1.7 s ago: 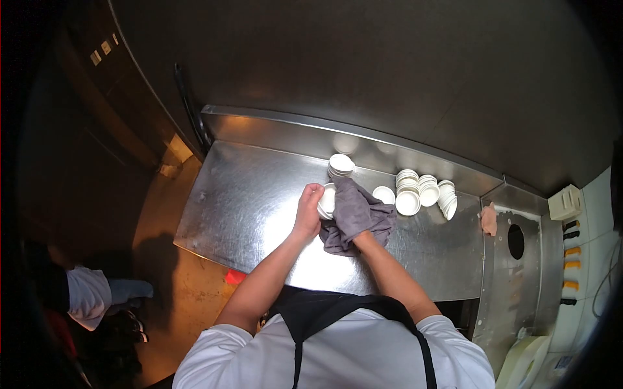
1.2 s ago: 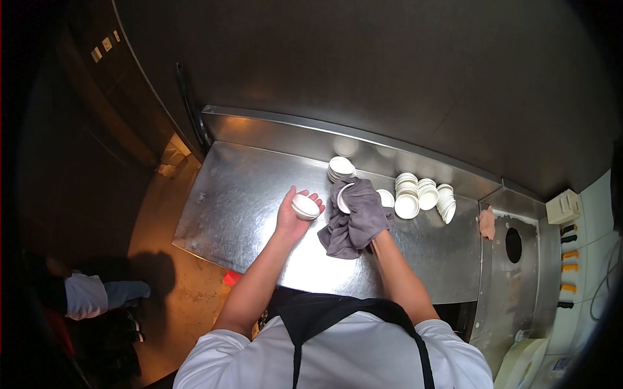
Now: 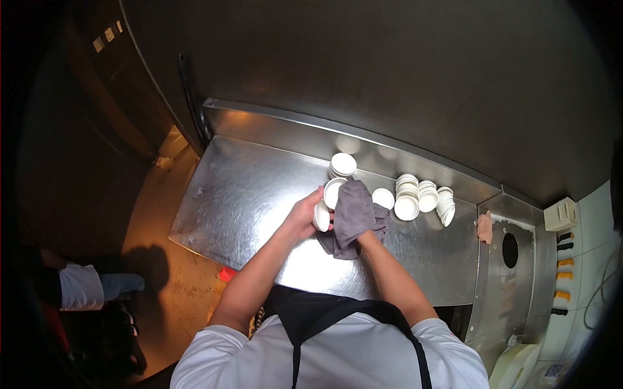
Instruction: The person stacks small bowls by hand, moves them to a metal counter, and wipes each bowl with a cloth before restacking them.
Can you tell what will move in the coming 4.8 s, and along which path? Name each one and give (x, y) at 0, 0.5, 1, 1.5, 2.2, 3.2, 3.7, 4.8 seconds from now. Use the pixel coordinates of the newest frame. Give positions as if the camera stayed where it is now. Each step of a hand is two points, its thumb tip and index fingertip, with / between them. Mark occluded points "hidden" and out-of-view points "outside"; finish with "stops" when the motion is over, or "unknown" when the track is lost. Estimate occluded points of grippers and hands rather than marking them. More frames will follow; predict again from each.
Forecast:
gray-purple cloth: (354, 218) (353, 215) (344, 216) (352, 220) (362, 215) (443, 260) (424, 242) (445, 257)
small white bowl: (335, 193) (371, 177) (344, 162) (344, 162) hidden hidden hidden hidden
small white bowl: (321, 217) (322, 216) (310, 206) (329, 202) (347, 160) hidden hidden hidden
stack of small white bowls: (407, 197) (407, 197) (407, 197) (407, 197) (407, 197) (407, 197) (405, 198) (411, 247)
left hand: (318, 183)/(337, 194) (319, 184)/(329, 199) (297, 182)/(311, 186) (320, 185)/(332, 177) (304, 192)/(307, 186) (413, 204)/(413, 199) (425, 195)/(418, 179) (428, 265)/(425, 234)
right hand: (333, 203)/(338, 193) (374, 175)/(364, 182) (332, 202)/(331, 191) (328, 210)/(329, 196) (371, 195)/(359, 193) (430, 243)/(427, 243) (407, 221)/(407, 222) (429, 247)/(431, 242)

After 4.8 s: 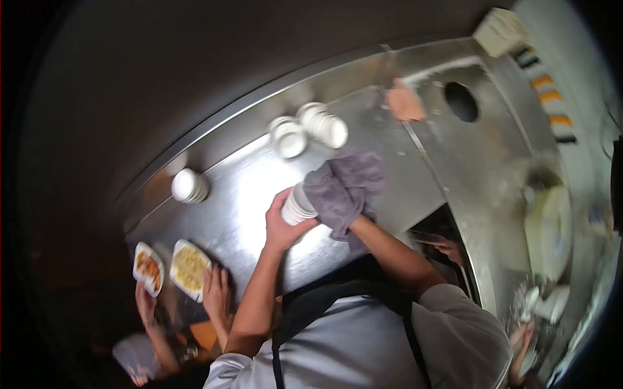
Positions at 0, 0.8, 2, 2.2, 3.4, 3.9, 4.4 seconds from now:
gray-purple cloth: (343, 191) (388, 186) (402, 162) (373, 166) (347, 183) (321, 176) (299, 184)
stack of small white bowls: (299, 204) (370, 190) (353, 207) (344, 217) (323, 222) (299, 227) (288, 229)
small white bowl: hidden (380, 175) (402, 124) (335, 164) (240, 159) (240, 159) hidden
small white bowl: hidden hidden (354, 198) (344, 211) (318, 206) (265, 178) (238, 160)
small white bowl: hidden hidden hidden hidden hidden (292, 218) (278, 222)
left hand: (317, 220)/(294, 187) (375, 186)/(371, 164) (335, 208)/(349, 180) (326, 221)/(337, 191) (302, 202)/(321, 192) (269, 223)/(289, 207) (257, 232)/(276, 213)
right hand: (311, 195)/(312, 187) (378, 170)/(373, 163) (397, 128)/(387, 126) (346, 165)/(340, 153) (318, 198)/(314, 193) (274, 175)/(276, 170) (268, 188)/(267, 178)

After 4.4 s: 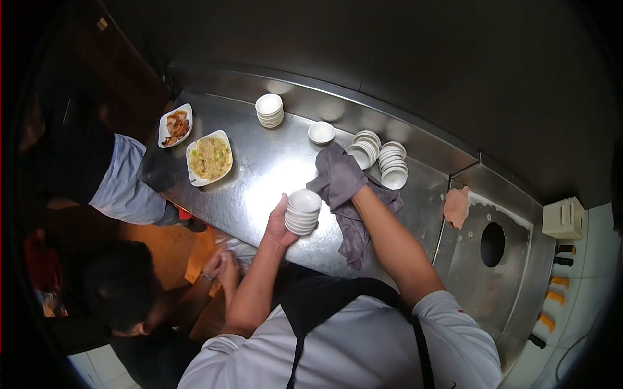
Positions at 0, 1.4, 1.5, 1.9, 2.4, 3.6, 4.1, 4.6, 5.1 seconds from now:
stack of small white bowls: (303, 213) (301, 193) (312, 192) (311, 192) (300, 182) (308, 185) (308, 193) (282, 192) (307, 196)
small white bowl: (305, 201) (322, 129) (322, 129) (322, 129) hidden hidden hidden hidden hidden
small white bowl: hidden (307, 180) (319, 178) (331, 149) (321, 124) hidden hidden hidden hidden
small white bowl: hidden hidden hidden (313, 186) (302, 174) (323, 126) (323, 126) hidden hidden
small white bowl: hidden hidden hidden hidden hidden (316, 177) (327, 165) (320, 127) (320, 125)
small white bowl: hidden hidden hidden hidden hidden hidden (314, 188) (283, 186) (315, 192)
left hand: (284, 193)/(310, 194) (292, 164)/(316, 168) (302, 164)/(326, 169) (299, 163)/(321, 172) (288, 161)/(309, 165) (306, 159)/(326, 164) (303, 165)/(317, 174) (271, 173)/(290, 174) (307, 169)/(326, 174)
right hand: (321, 172)/(327, 164) (315, 183)/(314, 172) (324, 179)/(325, 169) (329, 162)/(335, 153) (321, 164)/(325, 153) (318, 184)/(321, 176) (324, 175)/(332, 159) (324, 154)/(331, 138) (318, 198)/(318, 184)

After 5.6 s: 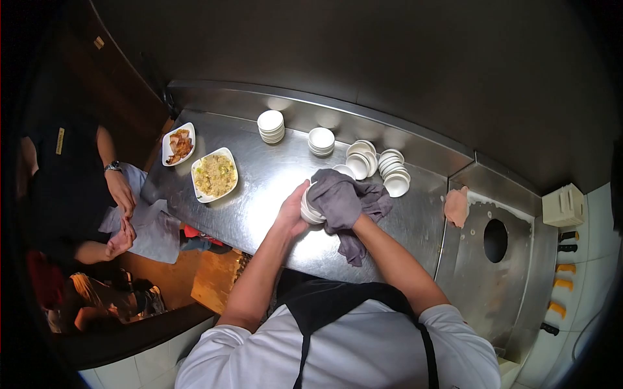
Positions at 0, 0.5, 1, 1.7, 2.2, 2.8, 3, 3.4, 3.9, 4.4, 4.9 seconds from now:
gray-purple cloth: (346, 206) (341, 187) (348, 203) (343, 191) (345, 193) (342, 208) (358, 208) (376, 208) (360, 197) (344, 182) (347, 207)
stack of small white bowls: (311, 207) (292, 199) (309, 206) (293, 202) (300, 194) (311, 213) (330, 217) hidden hidden hidden hidden
small white bowl: (316, 198) (321, 138) (318, 137) hidden hidden hidden hidden hidden hidden hidden hidden
small white bowl: hidden (290, 192) (315, 188) (330, 143) (322, 135) (322, 135) (322, 135) (322, 135) (322, 135) hidden hidden
small white bowl: hidden hidden hidden (294, 200) (301, 190) (315, 210) (337, 208) (367, 196) (358, 169) (321, 133) (320, 134)
small white bowl: hidden hidden hidden hidden hidden hidden hidden (353, 222) (317, 220) (293, 217) (311, 207)
left hand: (305, 180)/(324, 183) (272, 175)/(296, 182) (301, 171)/(328, 177) (281, 186)/(288, 188) (284, 171)/(306, 179) (305, 179)/(329, 189) (326, 181)/(347, 188) (360, 192)/(365, 201) (311, 195)/(319, 199) (281, 193)/(292, 197) (325, 185)/(326, 165)
right hand: (319, 201)/(318, 193) (324, 158)/(329, 149) (321, 191)/(325, 184) (330, 157)/(335, 152) (321, 183)/(333, 167) (315, 210)/(319, 198) (334, 211)/(334, 200) (360, 203)/(359, 189) (346, 182)/(353, 164) (328, 141)/(329, 138) (320, 202)/(317, 190)

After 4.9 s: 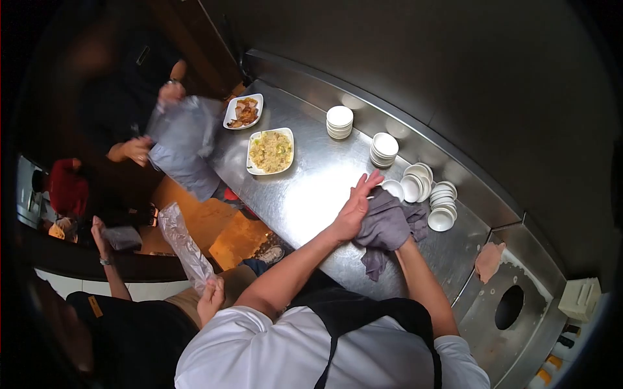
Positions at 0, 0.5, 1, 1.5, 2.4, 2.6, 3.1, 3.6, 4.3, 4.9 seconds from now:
gray-purple cloth: (386, 226) (397, 233) (400, 231) (422, 245) (437, 281) (440, 280) (429, 278) (425, 274) (423, 268) (420, 266)
small white bowl: (354, 213) (375, 209) (397, 205) (383, 139) (386, 143) stops
stack of small white bowls: (417, 183) (417, 183) (417, 183) (417, 183) (418, 187) (418, 190) (415, 197) (405, 226) (403, 250) (394, 245)
small white bowl: hidden hidden hidden hidden hidden hidden hidden (411, 233) (415, 256) (405, 247)
left hand: (373, 200)/(380, 180) (393, 205)/(401, 195) (383, 209)/(386, 202) (372, 129)/(369, 128) (411, 192)/(425, 178) (414, 195)/(424, 180) (416, 202)/(422, 180) (410, 225)/(404, 206) (408, 248)/(417, 238) (398, 233)/(408, 231)
right hand: (363, 212)/(364, 200) (375, 223)/(379, 213) (386, 216)/(390, 215) (424, 244)/(434, 236) (448, 290)/(455, 280) (448, 290)/(454, 279) (422, 302)/(421, 287) (416, 285)/(417, 274) (411, 254)/(414, 245) (403, 251)/(410, 244)

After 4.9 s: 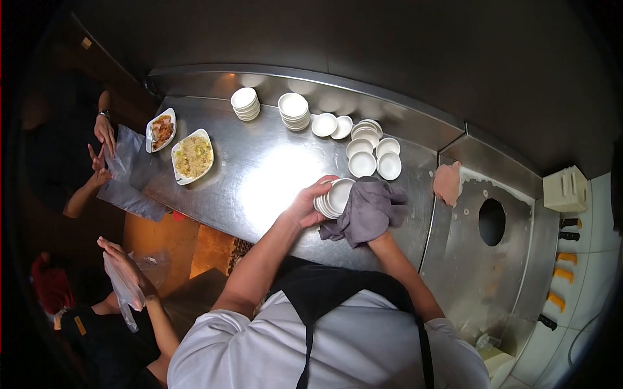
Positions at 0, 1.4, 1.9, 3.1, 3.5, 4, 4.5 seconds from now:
gray-purple cloth: (370, 210) (458, 229) (360, 203) (369, 200) (362, 204) (361, 211) (362, 191)
stack of small white bowls: (334, 198) (291, 208) (294, 219) (287, 206) (288, 208) (312, 211) (291, 202)
small white bowl: (342, 195) (479, 213) (318, 177) (313, 163) hidden hidden hidden
small white bowl: hidden (290, 204) (296, 216) (331, 164) (312, 161) stops
small white bowl: hidden hidden hidden (294, 205) (292, 203) (318, 206) (326, 160)
left hand: (329, 183)/(341, 179) (273, 199)/(288, 184) (277, 209)/(289, 195) (284, 198)/(294, 187) (279, 190)/(299, 192) (312, 187)/(327, 192) (286, 190)/(297, 186)
right hand: (346, 201)/(351, 192) (466, 228)/(481, 217) (324, 173)/(323, 176) (338, 172)/(340, 167) (329, 197)/(332, 189) (320, 211)/(321, 200) (326, 168)/(333, 164)

